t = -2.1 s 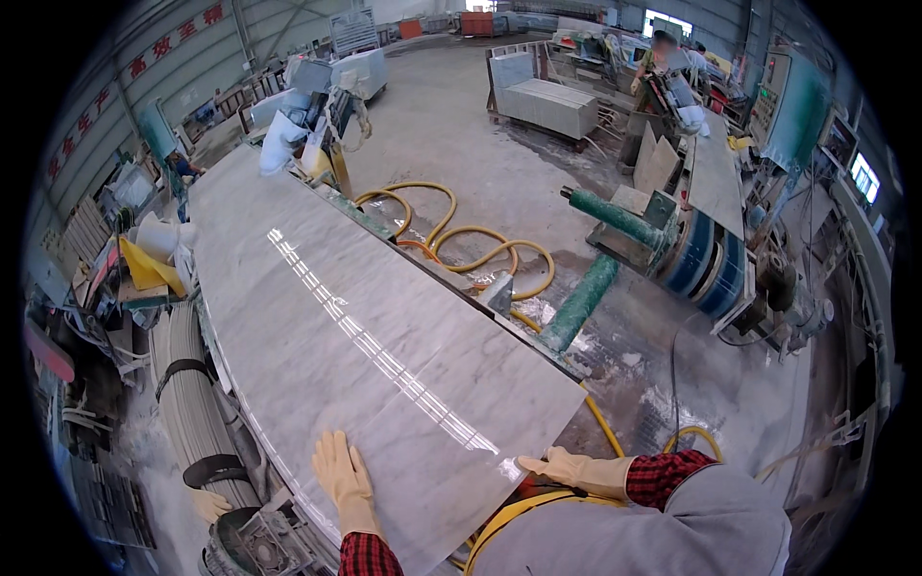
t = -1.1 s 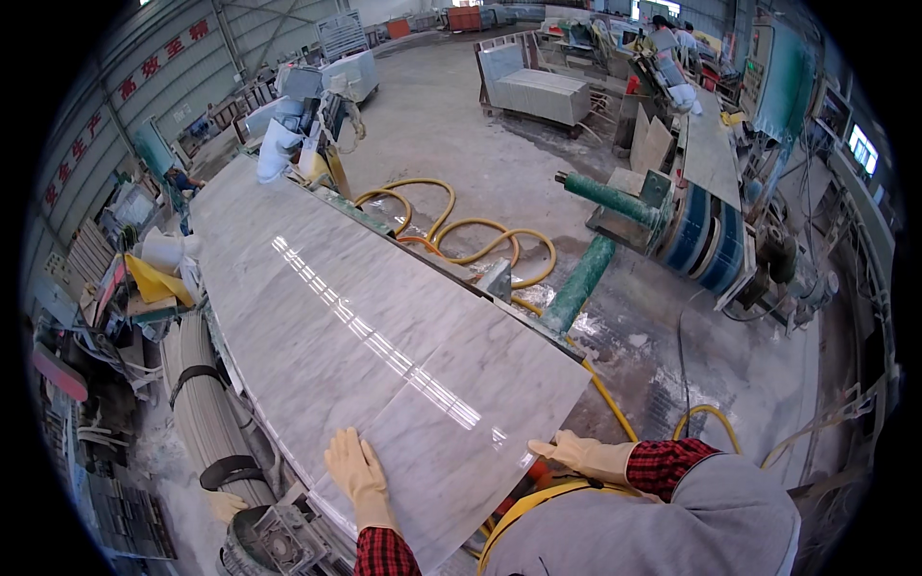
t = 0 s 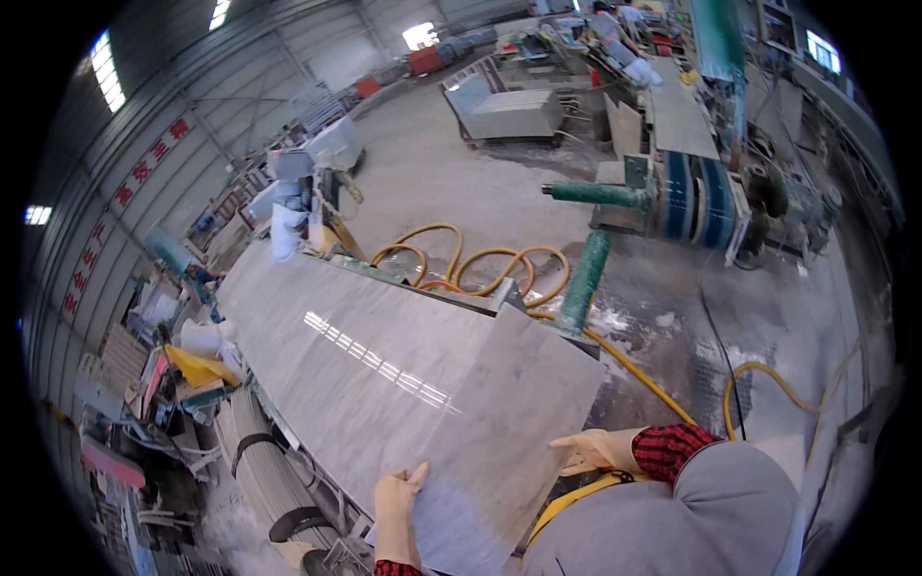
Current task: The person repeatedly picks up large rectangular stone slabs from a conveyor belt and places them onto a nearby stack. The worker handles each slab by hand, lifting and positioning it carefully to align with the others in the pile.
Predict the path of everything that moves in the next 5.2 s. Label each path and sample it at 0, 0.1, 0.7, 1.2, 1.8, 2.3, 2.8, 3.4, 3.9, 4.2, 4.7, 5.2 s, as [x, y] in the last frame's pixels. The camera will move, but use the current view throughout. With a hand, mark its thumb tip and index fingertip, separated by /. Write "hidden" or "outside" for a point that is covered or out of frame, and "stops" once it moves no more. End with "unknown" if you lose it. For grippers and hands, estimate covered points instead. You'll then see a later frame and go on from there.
grey-white polished marble slab: [504, 425] [501, 419] [560, 294] [670, 216] [691, 251] [697, 229] [695, 215] [692, 196] [694, 194] [691, 195] [692, 184] [688, 187]
left hand: [424, 473]/[413, 487] [423, 481]/[411, 488] [469, 386]/[458, 415] [616, 249]/[622, 270] [646, 262]/[635, 287] [648, 246]/[645, 263] [652, 225]/[653, 239] [653, 208]/[650, 219] [656, 208]/[651, 221] [652, 216]/[646, 227] [654, 201]/[656, 218] [653, 208]/[656, 230]
right hand: [566, 442]/[557, 452] [561, 443]/[552, 451] [610, 329]/[603, 321] [700, 203]/[701, 205] [721, 234]/[722, 243] [734, 282]/[726, 291] [727, 263]/[727, 273] [723, 245]/[721, 254] [725, 239]/[726, 249] [725, 241]/[726, 252] [727, 209]/[730, 202] [689, 182]/[693, 170]

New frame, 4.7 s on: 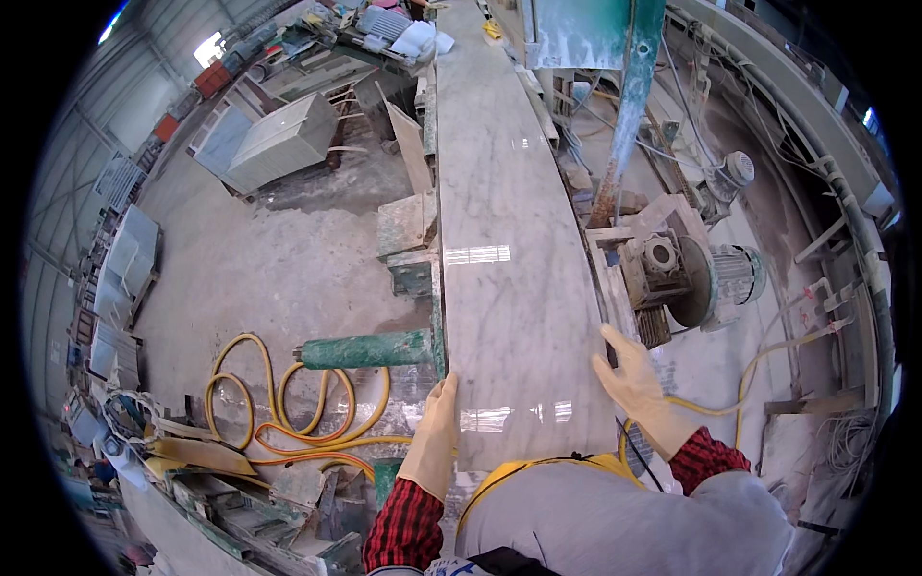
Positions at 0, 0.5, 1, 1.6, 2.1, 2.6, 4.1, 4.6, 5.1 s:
grey-white polished marble slab: [520, 307] [518, 287] [514, 308] [516, 346] [510, 338] [508, 330] [481, 365] [487, 331] [490, 365]
left hand: [454, 371]/[467, 375] [452, 404]/[469, 415] [453, 413]/[469, 417] [454, 415]/[468, 415] [454, 410]/[470, 405] [428, 419]/[445, 415] [421, 516]/[432, 502] outside outside
right hand: [592, 362]/[599, 332] [515, 283]/[521, 247] [512, 279]/[521, 247] [473, 440]/[459, 419] [537, 429]/[525, 413] [596, 411]/[588, 391] [440, 404]/[444, 402] [441, 393]/[445, 388] outside

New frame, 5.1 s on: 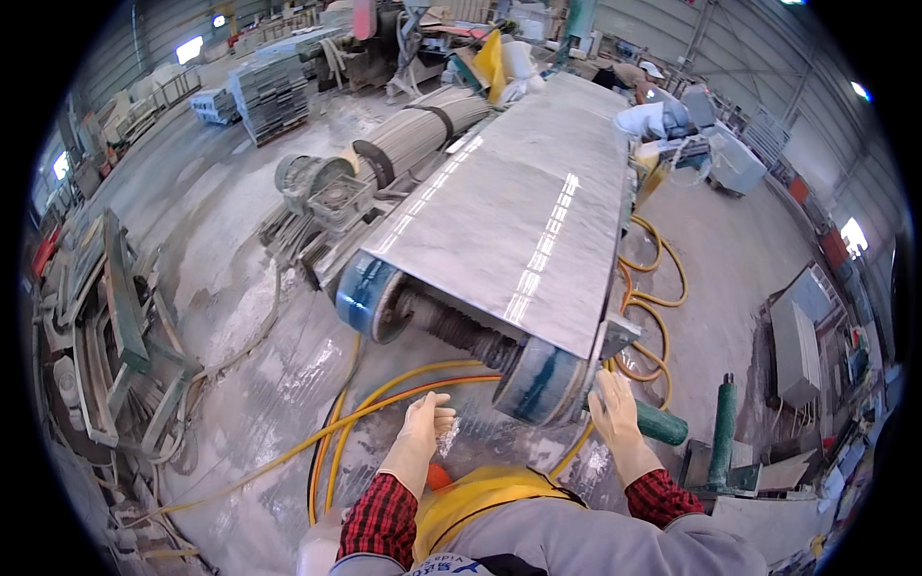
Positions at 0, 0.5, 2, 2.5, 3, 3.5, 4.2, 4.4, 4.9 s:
left hand: [432, 392]/[446, 397] [347, 378]/[365, 381] [424, 246]/[426, 224] [419, 240]/[422, 220] [413, 243]/[417, 224] [410, 245]/[415, 227] stops
right hand: [595, 396]/[602, 376] [565, 315]/[573, 295] [565, 310]/[576, 300] [570, 302]/[582, 289] [571, 303]/[584, 288] [572, 304]/[584, 290] stops

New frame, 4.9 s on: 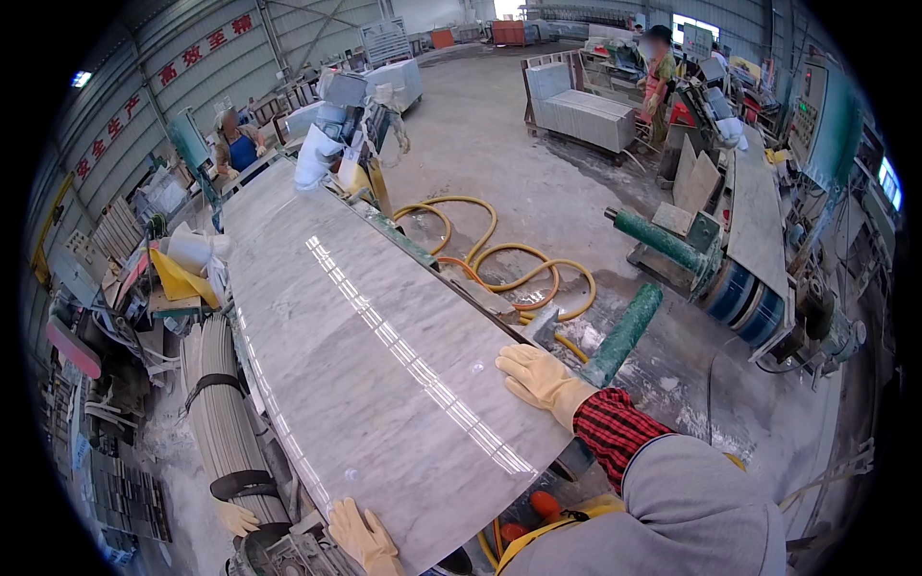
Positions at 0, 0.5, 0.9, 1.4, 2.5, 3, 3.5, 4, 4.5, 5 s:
left hand: [368, 516]/[347, 502] [369, 519]/[348, 507] [371, 522]/[350, 507] [374, 522]/[353, 508] [367, 509]/[344, 495] [354, 488]/[332, 475] stops
right hand: [511, 382]/[503, 364] [511, 382]/[504, 368] [512, 384]/[505, 368] [515, 385]/[509, 369] [520, 388]/[513, 374] [524, 390]/[516, 376] [529, 391]/[521, 376] [591, 436]/[584, 417] [605, 447]/[600, 426] [607, 450]/[601, 429]

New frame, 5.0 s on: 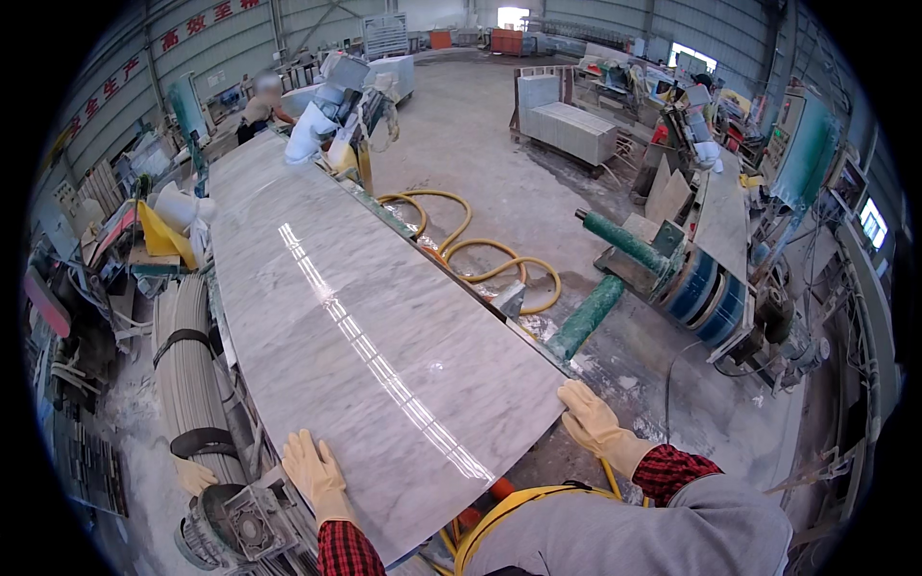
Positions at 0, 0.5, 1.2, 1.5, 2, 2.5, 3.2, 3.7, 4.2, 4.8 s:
grey-white polished marble slab: [418, 408] [418, 408] [418, 408] [418, 408] [418, 408] [461, 421] [457, 437] [488, 435] [643, 316] [723, 317]
left hand: [321, 447]/[302, 433] [323, 449]/[304, 436] [324, 452]/[306, 440] [324, 454]/[306, 441] [323, 459]/[307, 445] [323, 462]/[305, 448] [365, 433]/[350, 422] [366, 460]/[341, 465] [527, 338]/[503, 341] [659, 328]/[644, 344]
right hand: [569, 415]/[564, 394] [571, 419]/[566, 393] [572, 425]/[570, 395] [573, 427]/[570, 396] [574, 429]/[572, 401] [570, 452]/[580, 417] [494, 484]/[496, 486] [503, 503]/[491, 498] [631, 386]/[625, 383] [730, 339]/[723, 350]

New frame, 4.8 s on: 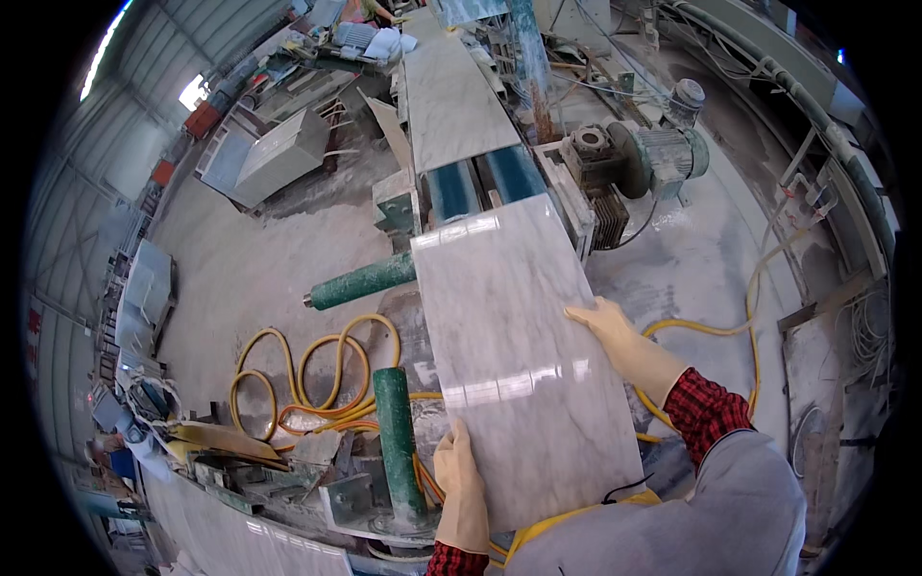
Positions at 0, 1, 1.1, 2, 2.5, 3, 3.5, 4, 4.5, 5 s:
grey-white polished marble slab: [516, 353] [513, 291] [509, 287] [506, 255] [508, 247] [505, 241] [506, 237] [504, 233] [500, 234] [506, 226]
left hand: [456, 417]/[465, 426] [441, 331]/[440, 334] [439, 324]/[439, 329] [440, 290]/[437, 299] [443, 289]/[440, 299] [442, 285]/[443, 294] [441, 279]/[445, 288] [450, 302]/[468, 313] [448, 335]/[463, 334] [448, 324]/[461, 317]
right hand: [566, 308]/[574, 306] [574, 339]/[581, 345] [570, 330]/[579, 339] [567, 291]/[583, 303] [570, 289]/[586, 297] [566, 279]/[586, 293] [570, 277]/[593, 293] [572, 274]/[577, 296] [571, 287]/[595, 298] [527, 339]/[520, 292]

